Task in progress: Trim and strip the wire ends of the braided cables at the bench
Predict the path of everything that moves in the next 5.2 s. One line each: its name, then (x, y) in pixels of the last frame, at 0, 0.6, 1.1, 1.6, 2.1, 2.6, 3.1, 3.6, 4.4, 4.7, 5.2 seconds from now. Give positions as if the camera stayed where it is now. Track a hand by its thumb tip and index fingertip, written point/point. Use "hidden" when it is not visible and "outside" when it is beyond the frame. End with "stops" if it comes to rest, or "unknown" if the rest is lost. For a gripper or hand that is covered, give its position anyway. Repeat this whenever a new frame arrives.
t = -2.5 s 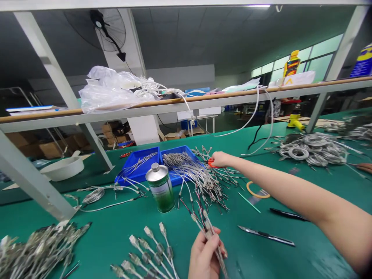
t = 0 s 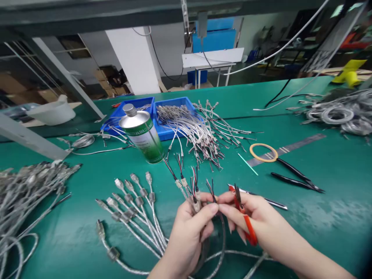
red-handled scissors: (245, 217) (244, 213) (241, 217) (239, 221) (243, 221) (242, 222) (240, 222) (243, 223) (244, 220) (248, 221) (245, 221)
bundle of silver braided cables: (196, 209) (198, 208) (192, 204) (191, 205) (195, 203) (191, 200) (194, 203) (196, 205) stops
left hand: (215, 202)/(212, 200) (219, 202)/(215, 207) (210, 196)/(210, 200) (209, 196)/(209, 202) (212, 194)/(214, 198) (207, 192)/(208, 200) (209, 196)/(209, 201) (210, 197)/(208, 200) (223, 209)/(218, 214) (224, 209)/(221, 213) (222, 206)/(219, 213)
right hand: (218, 204)/(216, 207) (220, 215)/(224, 217) (215, 223)/(223, 224) (215, 223)/(226, 226) (218, 224)/(227, 227) (217, 225)/(226, 227) (216, 225)/(226, 229) (217, 226)/(226, 229) (223, 224)/(228, 233) (223, 221)/(230, 236) (221, 218)/(226, 238)

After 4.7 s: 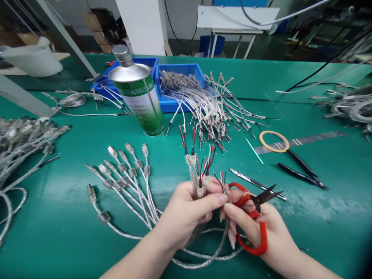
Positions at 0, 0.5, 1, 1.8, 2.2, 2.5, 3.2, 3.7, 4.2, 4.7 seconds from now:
red-handled scissors: (253, 210) (249, 210) (245, 215) (238, 218) (243, 216) (240, 219) (239, 220) (237, 217) (264, 198) (253, 204)
bundle of silver braided cables: (198, 191) (197, 189) (193, 187) (187, 188) (189, 186) (189, 186) (188, 187) (189, 185) (192, 187) (195, 188)
left hand: (230, 195)/(224, 198) (227, 192)/(222, 198) (220, 185)/(215, 191) (217, 185)/(211, 191) (217, 184)/(215, 186) (217, 184)/(212, 189) (215, 185)/(210, 191) (216, 185)/(209, 188) (219, 187)/(215, 190) (225, 189)/(220, 190)
right hand: (224, 206)/(228, 220) (222, 203)/(224, 222) (218, 207)/(219, 224) (212, 217)/(213, 235) (217, 212)/(215, 227) (213, 217)/(212, 233) (211, 219)/(211, 233) (213, 211)/(214, 221) (234, 193)/(227, 194) (224, 200)/(223, 200)

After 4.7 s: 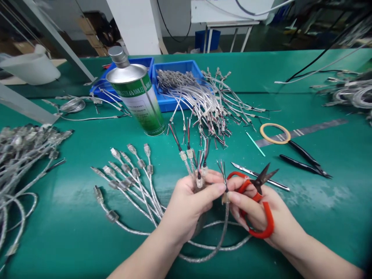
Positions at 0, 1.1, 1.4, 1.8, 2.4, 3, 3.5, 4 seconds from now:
red-handled scissors: (255, 195) (248, 197) (244, 204) (243, 207) (241, 211) (240, 212) (238, 212) (266, 203)
bundle of silver braided cables: (198, 183) (197, 185) (192, 183) (191, 184) (189, 185) (189, 186) (190, 188) (194, 191)
left hand: (227, 182)/(222, 183) (224, 183)/(219, 192) (218, 175)/(217, 182) (216, 177)/(216, 182) (215, 179)/(216, 187) (215, 181)/(219, 185) (215, 182)/(218, 188) (223, 188)/(225, 192)
right hand: (226, 192)/(226, 193) (220, 200)/(227, 206) (217, 207)/(222, 209) (217, 209)/(218, 217) (214, 212)/(214, 221) (213, 212)/(213, 221) (210, 214)/(214, 223) (246, 216)/(273, 219)

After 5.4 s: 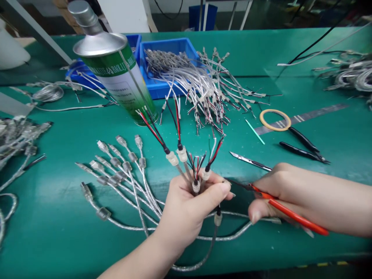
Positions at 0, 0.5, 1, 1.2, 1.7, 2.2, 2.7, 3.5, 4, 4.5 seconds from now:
red-handled scissors: (273, 202) (274, 194) (340, 176) (273, 175) (269, 184) (269, 186) (261, 185) (251, 191) (256, 191) (255, 193)
bundle of silver braided cables: (195, 186) (202, 184) (206, 184) (210, 184) (189, 179) (190, 181) (186, 182) (178, 180) (188, 180) (188, 183)
left hand: (228, 185)/(228, 187) (233, 179)/(231, 172) (226, 178)/(220, 174) (233, 183)/(229, 178) (214, 172)/(217, 171) (220, 174)/(219, 176) (221, 174)/(219, 183) (203, 164)/(202, 167) (219, 173)/(213, 171) (218, 176)/(212, 183)
right hand: (240, 211)/(277, 213) (231, 197)/(237, 202) (280, 160)/(266, 164) (224, 169)/(229, 172) (225, 186)/(221, 192) (224, 194)/(222, 194) (225, 191)/(219, 195) (209, 194)/(220, 193) (214, 192)/(225, 194) (214, 195)/(224, 196)

